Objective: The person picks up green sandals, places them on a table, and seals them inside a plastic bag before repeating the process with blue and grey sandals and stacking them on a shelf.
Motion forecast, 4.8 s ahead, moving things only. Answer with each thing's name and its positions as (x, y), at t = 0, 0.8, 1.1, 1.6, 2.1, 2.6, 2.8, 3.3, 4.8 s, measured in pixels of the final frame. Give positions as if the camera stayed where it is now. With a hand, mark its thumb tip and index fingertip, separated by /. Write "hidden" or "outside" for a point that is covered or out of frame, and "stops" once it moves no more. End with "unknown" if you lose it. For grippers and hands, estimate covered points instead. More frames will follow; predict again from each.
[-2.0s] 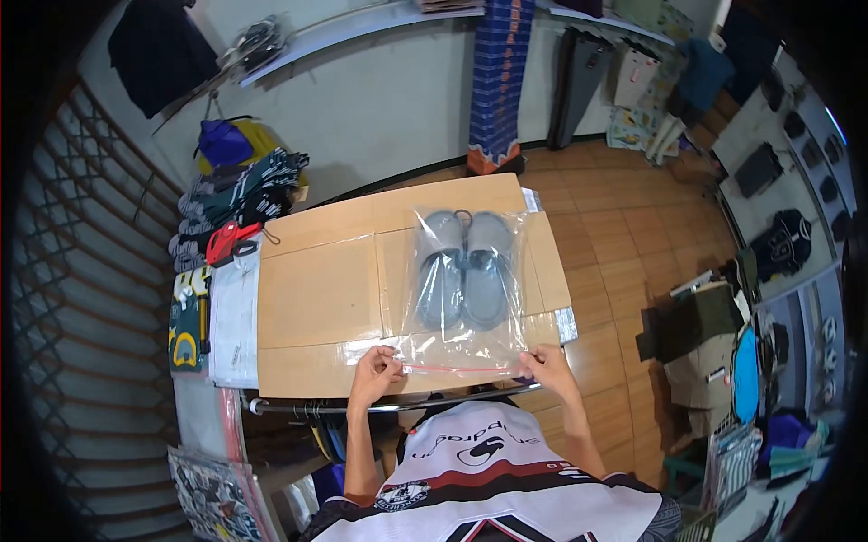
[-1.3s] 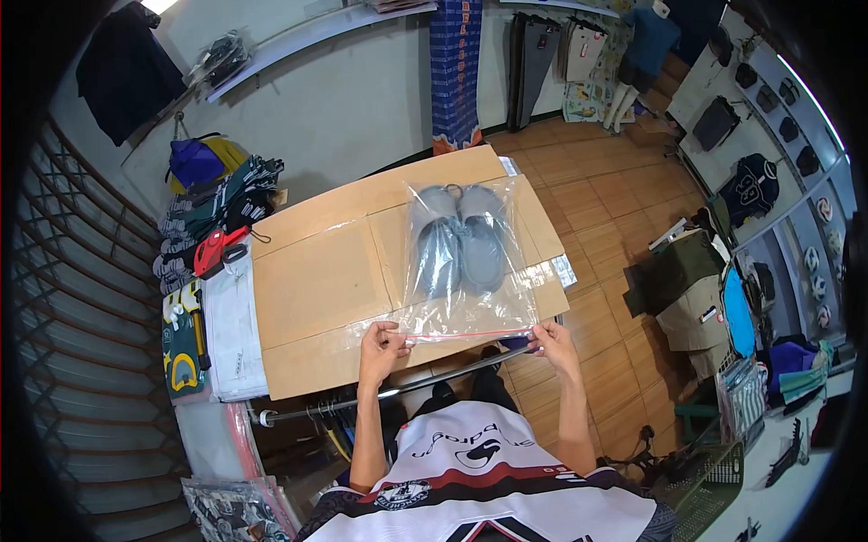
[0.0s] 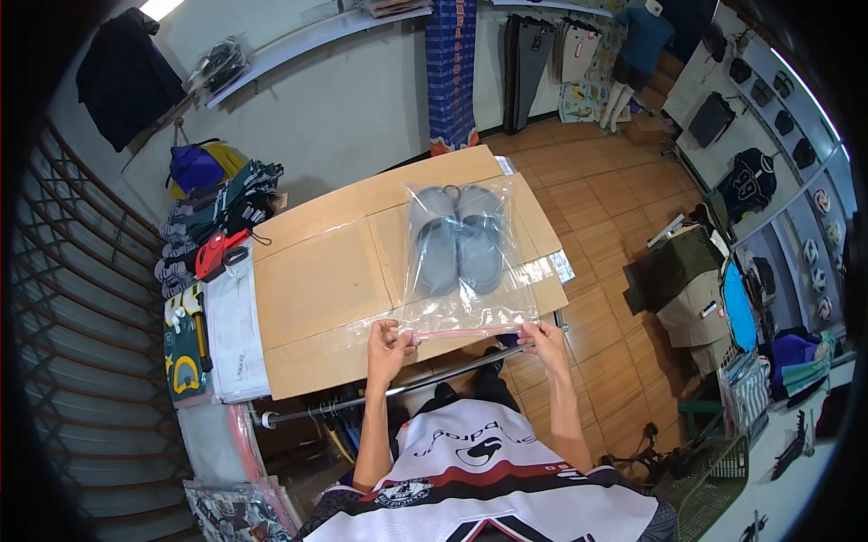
left hand: (407, 332)/(396, 324) (417, 330)/(401, 317) (417, 329)/(402, 313) (425, 329)/(417, 317) (432, 329)/(426, 319) (440, 329)/(434, 319) (440, 328)/(434, 318) (448, 329)/(441, 320) (409, 337)/(401, 329)
right hand: (526, 322)/(522, 328) (519, 322)/(517, 328) (520, 321)/(516, 327) (514, 323)/(509, 330) (507, 324)/(502, 331) (501, 324)/(497, 331) (502, 324)/(497, 331) (495, 325)/(490, 331) (536, 324)/(530, 330)

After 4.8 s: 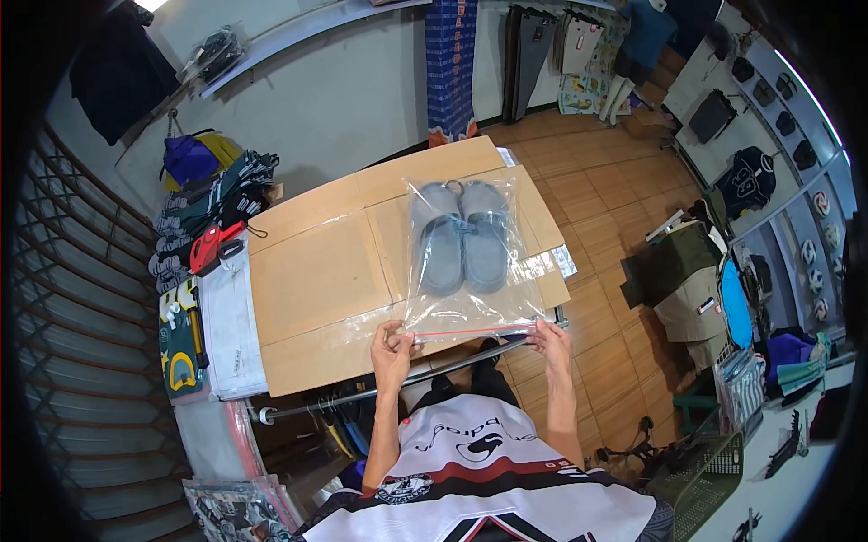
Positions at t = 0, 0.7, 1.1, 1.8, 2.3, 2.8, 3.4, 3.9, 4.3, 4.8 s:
clear zip bag with grey sandals: (464, 252) (465, 249) (576, 261) (690, 241) (676, 168) (606, 103) (510, 67) (434, 45) (376, 44) (321, 27)
left hand: (410, 333)/(401, 324) (440, 274)/(414, 256) (574, 299)/(534, 242) (689, 263)/(676, 210) (677, 180)/(656, 142) (620, 115)/(589, 87) (537, 72)/(501, 61) (453, 49)/(430, 51) (394, 47)/(374, 52) (328, 33)/(308, 36)
right hand: (538, 319)/(533, 326) (508, 264)/(513, 259) (613, 289)/(607, 279) (712, 277)/(710, 265) (700, 197)/(697, 189) (635, 119)/(628, 113) (536, 69)/(530, 68) (461, 39)/(453, 39) (399, 33)/(394, 34) (342, 18)/(334, 18)

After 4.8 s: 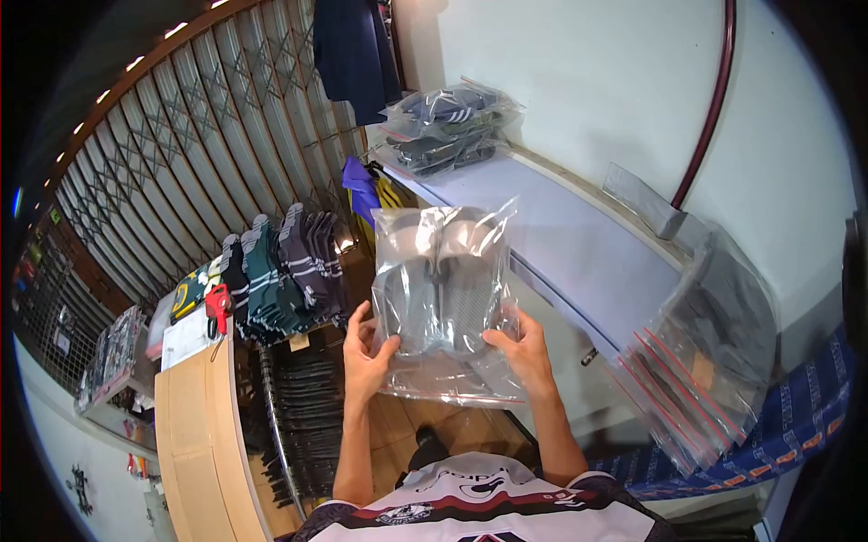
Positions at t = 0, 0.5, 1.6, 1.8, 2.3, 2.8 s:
clear zip bag with grey sandals: (445, 301) (420, 132) (439, 93) stops
left hand: (398, 340)/(371, 304) (373, 133)/(370, 121) (398, 74)/(394, 72) (394, 85)/(389, 81) (395, 238)/(395, 237) (453, 407)/(448, 395)
right hand: (486, 334)/(489, 311) (435, 143)/(457, 129) (447, 101)/(467, 106) (433, 142)/(445, 136) (436, 307)/(442, 304) (481, 381)/(482, 384)

